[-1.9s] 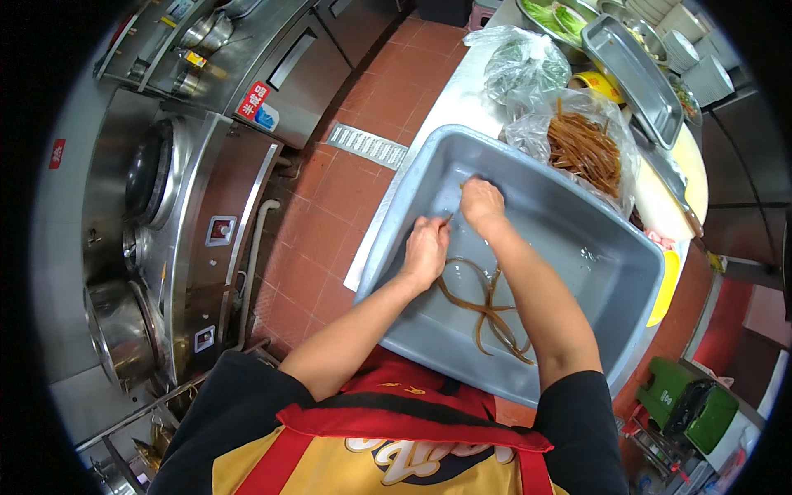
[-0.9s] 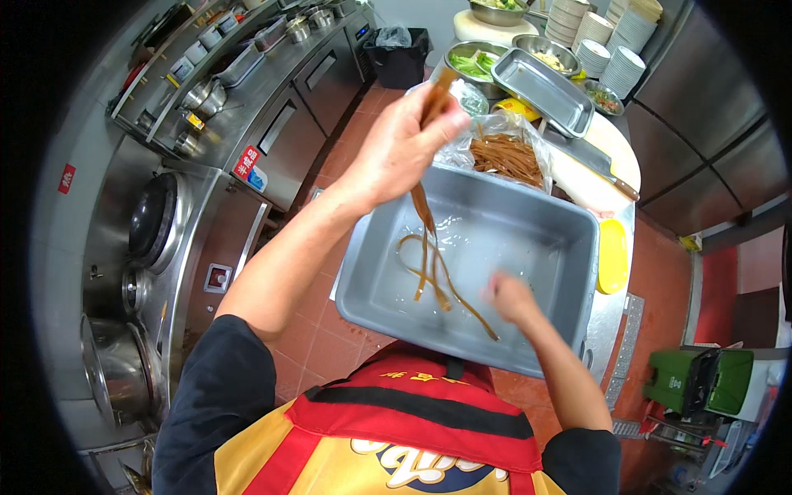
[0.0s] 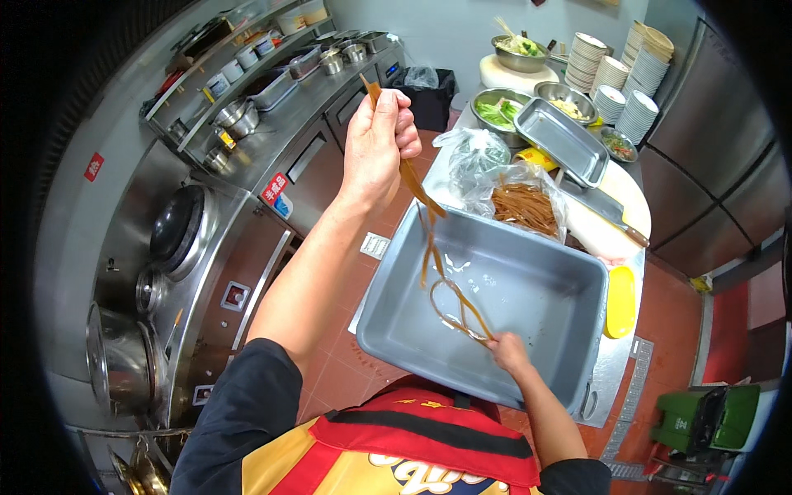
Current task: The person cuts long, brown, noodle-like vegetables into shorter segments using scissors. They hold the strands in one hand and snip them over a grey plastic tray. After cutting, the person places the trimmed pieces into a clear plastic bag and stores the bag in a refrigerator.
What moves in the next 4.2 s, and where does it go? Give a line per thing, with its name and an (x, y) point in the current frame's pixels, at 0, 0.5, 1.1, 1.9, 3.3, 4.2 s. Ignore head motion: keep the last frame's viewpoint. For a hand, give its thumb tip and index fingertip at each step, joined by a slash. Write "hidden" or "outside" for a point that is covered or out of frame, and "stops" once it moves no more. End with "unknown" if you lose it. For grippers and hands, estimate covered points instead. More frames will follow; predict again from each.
bunch of long brown noodle-like strands: (415, 186) (517, 297) (530, 259) (507, 265) (485, 237) (442, 238)
single brown noodle-like strand: (455, 317) (501, 327) (508, 315) (546, 331) (494, 286) (466, 270)
grey-handled scissors: (588, 398) (588, 398) (588, 398) (598, 404) (544, 171) (553, 198)
left hand: (396, 94)/(410, 109) (545, 240)/(552, 258) (538, 272)/(531, 271) (529, 264)/(516, 261) (536, 201)/(541, 202) (489, 207)/(483, 219)
right hand: (487, 339)/(491, 341) (547, 262)/(553, 254) (614, 351)/(621, 343) (584, 398)/(594, 383) (529, 180)/(541, 168) (543, 201)/(555, 198)

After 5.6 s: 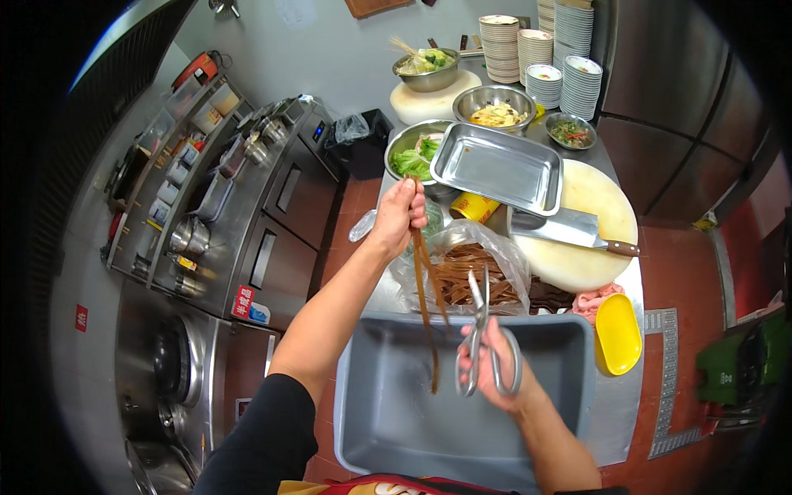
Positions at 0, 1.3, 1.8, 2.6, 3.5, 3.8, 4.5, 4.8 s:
bunch of long brown noodle-like strands: (421, 254) (449, 249) hidden hidden hidden hidden hidden hidden
single brown noodle-like strand: (433, 353) (492, 380) (492, 380) (446, 404) (446, 410) (436, 432) (461, 402) (453, 405)
grey-handled scissors: (481, 327) (477, 314) (552, 406) (494, 425) (493, 409) (513, 392) (495, 429) (486, 417)
left hand: (414, 182)/(421, 193) (428, 197)/(437, 205) (458, 376)/(453, 366) (458, 376)/(456, 381) (457, 384)/(454, 388) (464, 405)/(461, 411) (465, 385)/(462, 391) (453, 388)/(451, 395)
right hand: (494, 319)/(464, 332) (478, 299)/(457, 309) (545, 407)/(536, 406) (485, 421)/(489, 432) (485, 404)/(486, 409) (492, 389)/(508, 382) (488, 428)/(489, 435) (481, 410)/(484, 427)

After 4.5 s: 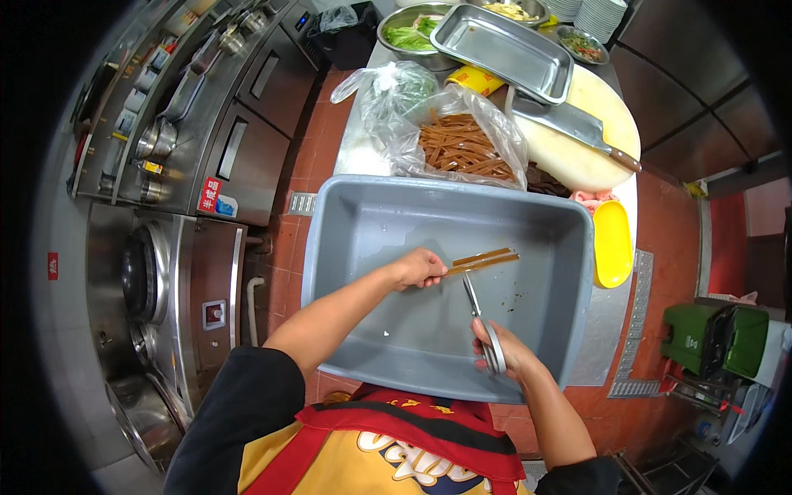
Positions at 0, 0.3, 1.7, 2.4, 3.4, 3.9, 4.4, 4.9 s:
grey-handled scissors: (481, 322) (472, 306) hidden (579, 345) stops
clear plastic bag of cut brown strands: (462, 144) (462, 144) (462, 144) (454, 135) (454, 144) (452, 136) (450, 129) (458, 133)
yellow oval plate: (611, 244) (611, 244) (611, 244) (607, 245) (622, 365) (482, 306) hidden hidden
left hand: (446, 271)/(443, 278) (434, 273)/(431, 282) (421, 140)/(396, 127) (357, 147)/(359, 135) (319, 208)/(325, 192) (348, 102)/(339, 106) (358, 127)/(331, 120) (374, 118)/(375, 115)
right hand: (474, 319)/(471, 331) (466, 298)/(467, 320) (588, 319)/(599, 306) (614, 189)/(626, 186) (612, 382)/(608, 380) (494, 333)/(492, 334) (536, 313)/(539, 312) (629, 290)/(637, 279)

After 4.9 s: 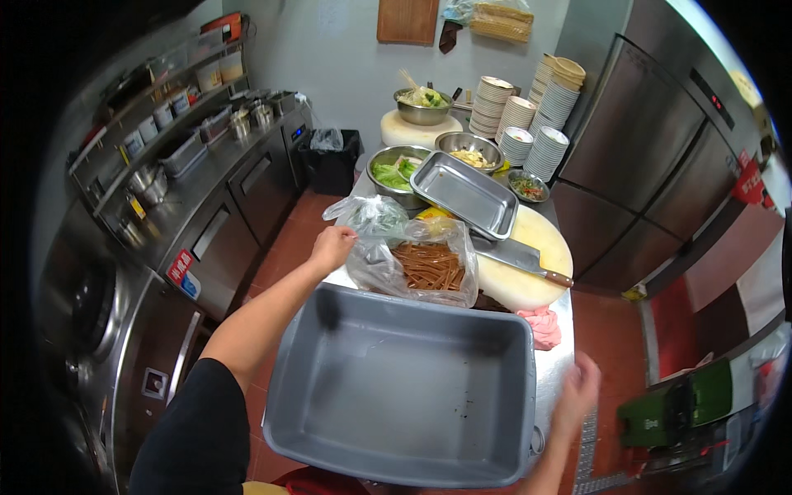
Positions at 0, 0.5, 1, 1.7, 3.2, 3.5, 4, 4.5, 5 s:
clear plastic bag of cut brown strands: (421, 262) (430, 276) (420, 272) (428, 266) (432, 170) (588, 238) (701, 438) (680, 419) (663, 405)
left hand: (353, 239)/(353, 237) (366, 292)/(373, 279) (382, 290)/(382, 278) (379, 235)/(378, 231) outside unknown
right hand: (571, 377)/(577, 368) (490, 279)/(505, 273) (467, 238)/(469, 230) (495, 211)/(494, 218) (549, 12)/(546, 18) unknown

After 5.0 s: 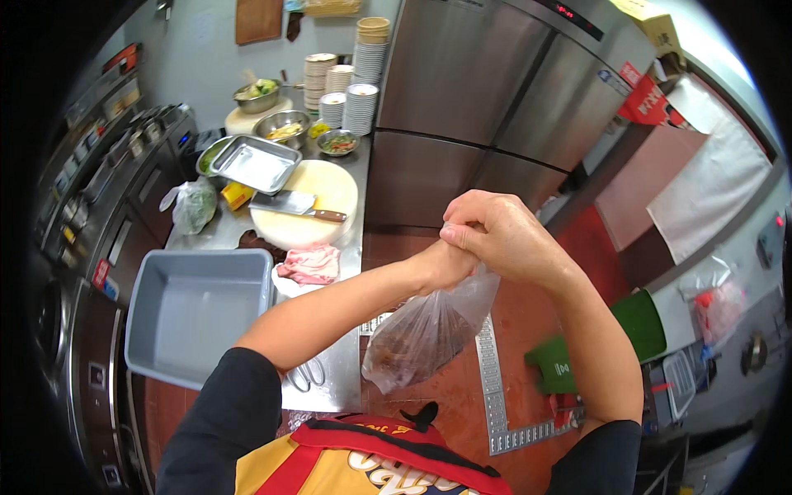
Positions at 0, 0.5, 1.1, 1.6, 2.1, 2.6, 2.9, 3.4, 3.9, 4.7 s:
clear plastic bag of cut brown strands: (423, 332) (439, 266) (400, 189) (390, 116) (459, 150) (413, 170) (442, 170) (540, 141) (589, 113) (592, 101)
stainless steel refrigerator door: (559, 109) (559, 109) (559, 109) (559, 109) (559, 109) (560, 94) (576, 105) (622, 91) stops
left hand: (490, 258)/(494, 255) (473, 207)/(467, 212) (406, 108)/(405, 105) (359, 77)/(344, 78) (467, 123)/(457, 128) (430, 162)/(428, 152) (459, 153)/(448, 151) (566, 149)/(563, 151) (622, 127)/(623, 127) (561, 56)/(557, 54)
right hand: (457, 224)/(466, 224) (482, 228)/(479, 232) (417, 106)/(407, 98) (465, 70)/(466, 68) (475, 103)/(476, 100) (495, 144)/(493, 140) (526, 180)/(524, 177) (541, 160)/(556, 153) (586, 125)/(592, 124) (607, 105)/(606, 110)

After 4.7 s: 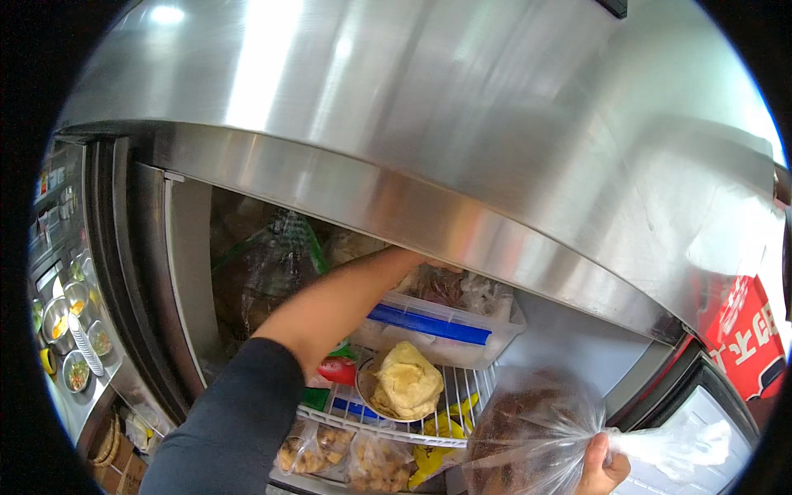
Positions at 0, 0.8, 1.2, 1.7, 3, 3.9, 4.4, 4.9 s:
clear plastic bag of cut brown strands: (535, 436) (520, 312) (465, 295) (490, 288) hidden hidden hidden hidden
small clear bag of brownish food: (452, 287) (417, 271) (399, 272) (451, 265) hidden hidden hidden hidden
left hand: (482, 245)/(477, 237) (438, 187)/(435, 184) (411, 184)/(411, 181) (454, 207)/(451, 202) unknown
right hand: (596, 436)/(585, 451) (557, 243)/(544, 254) (504, 234)/(497, 247) (574, 364)/(575, 355) unknown

